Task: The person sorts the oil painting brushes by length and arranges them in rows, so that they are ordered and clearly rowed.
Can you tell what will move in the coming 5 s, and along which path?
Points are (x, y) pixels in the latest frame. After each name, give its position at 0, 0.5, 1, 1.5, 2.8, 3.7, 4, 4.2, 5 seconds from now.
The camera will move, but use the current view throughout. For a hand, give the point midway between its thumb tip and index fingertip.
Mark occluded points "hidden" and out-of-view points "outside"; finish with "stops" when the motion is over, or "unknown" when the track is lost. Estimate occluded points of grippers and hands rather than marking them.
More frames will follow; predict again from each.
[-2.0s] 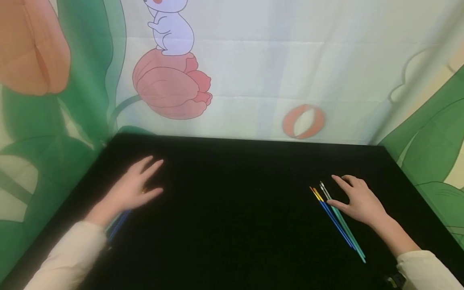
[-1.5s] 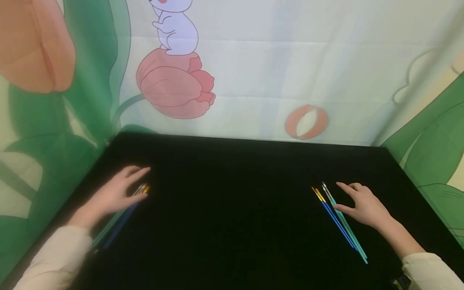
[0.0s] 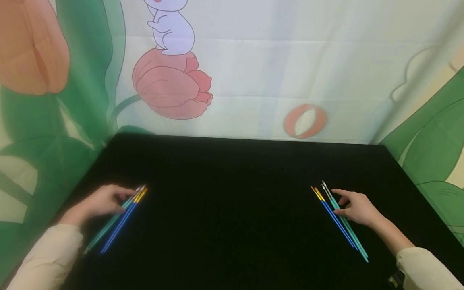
teal paintbrush: (114, 218) (112, 217) (110, 213) (114, 204) (156, 186) (177, 175) (183, 174) (188, 173) (200, 168)
teal paintbrush: (345, 220) (346, 219) (348, 217) (345, 214) (332, 203) (325, 199) stops
left hand: (139, 196) (138, 196) (134, 189) (135, 182) (168, 170) (185, 160) (191, 160) (195, 160) (207, 155)
right hand: (325, 197) (326, 197) (327, 198) (326, 195) (317, 186) (310, 182) stops

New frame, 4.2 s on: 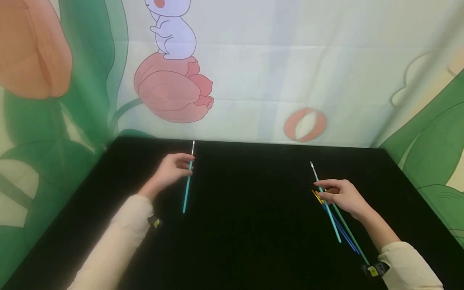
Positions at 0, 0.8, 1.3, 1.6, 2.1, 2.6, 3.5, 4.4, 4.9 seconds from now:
teal paintbrush: (189, 176) (201, 171) (209, 166) (213, 164) (219, 161) (223, 159) (228, 164) (229, 168) (229, 168)
teal paintbrush: (326, 202) (325, 201) (327, 200) (327, 201) (327, 200) (326, 200) (325, 197) (313, 193) (293, 186)
left hand: (197, 163) (208, 158) (215, 154) (220, 153) (224, 150) (227, 148) (230, 153) (233, 160) (231, 164)
right hand: (310, 186) (310, 185) (312, 184) (312, 184) (311, 184) (311, 183) (309, 182) (299, 178) (283, 173)

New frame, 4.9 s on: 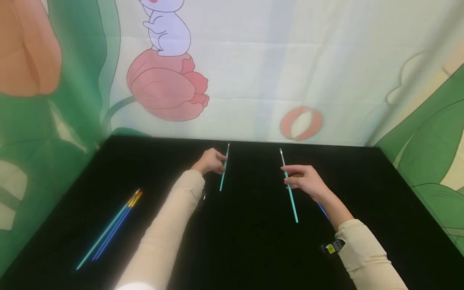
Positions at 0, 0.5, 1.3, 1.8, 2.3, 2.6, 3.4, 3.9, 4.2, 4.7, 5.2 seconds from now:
teal paintbrush: (289, 185) (277, 181) (261, 174) (255, 170) (249, 170) (246, 170) (239, 169) (234, 167) stops
right hand: (279, 172) (270, 168) (256, 162) (251, 158) (246, 158) (243, 159) (237, 157) (232, 157) (231, 157) (234, 158) (240, 159)

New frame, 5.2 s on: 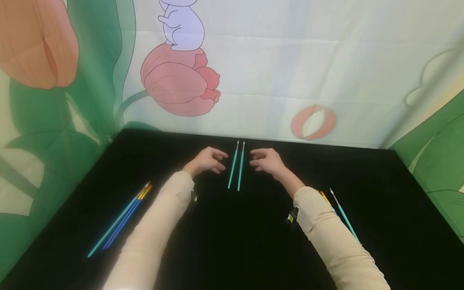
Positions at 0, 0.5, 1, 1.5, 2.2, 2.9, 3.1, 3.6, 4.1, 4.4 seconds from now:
left hand: (227, 161) (223, 161) (221, 161) (218, 163) (212, 167) (199, 172) (195, 171) (189, 174) (178, 178) (171, 178)
right hand: (250, 157) (257, 159) (266, 163) (273, 166) (287, 174) (312, 181) (315, 181) (323, 186) (329, 192) (332, 194)

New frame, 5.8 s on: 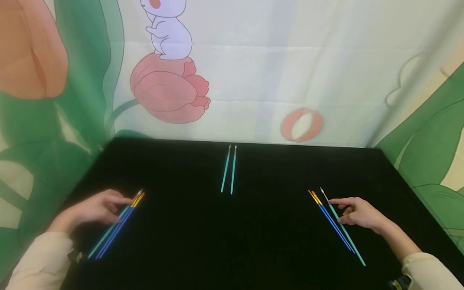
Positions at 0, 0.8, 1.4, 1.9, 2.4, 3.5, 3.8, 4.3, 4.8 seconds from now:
teal paintbrush: (110, 229) (110, 228) (109, 220) (112, 212) (119, 207) (137, 199) (141, 198) (148, 194) (157, 189)
teal paintbrush: (343, 226) (345, 226) (348, 224) (344, 221) (341, 219) (331, 212) (329, 210) (326, 210) (322, 210)
left hand: (135, 205) (134, 205) (131, 199) (132, 190) (137, 187) (154, 180) (157, 179) (164, 178) (169, 171)
right hand: (325, 205) (325, 207) (330, 206) (328, 204) (326, 201) (319, 194) (317, 192) (314, 192) (311, 192)

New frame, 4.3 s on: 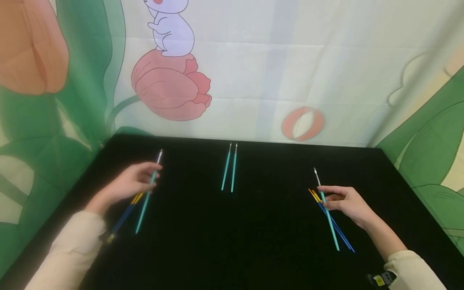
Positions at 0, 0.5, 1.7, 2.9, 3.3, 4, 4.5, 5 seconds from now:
teal paintbrush: (149, 191) (158, 185) (177, 176) (193, 170) (197, 167) (206, 163) (210, 162) (213, 160)
left hand: (165, 175) (170, 168) (187, 160) (202, 156) (206, 153) (214, 151) (217, 150) (219, 148)

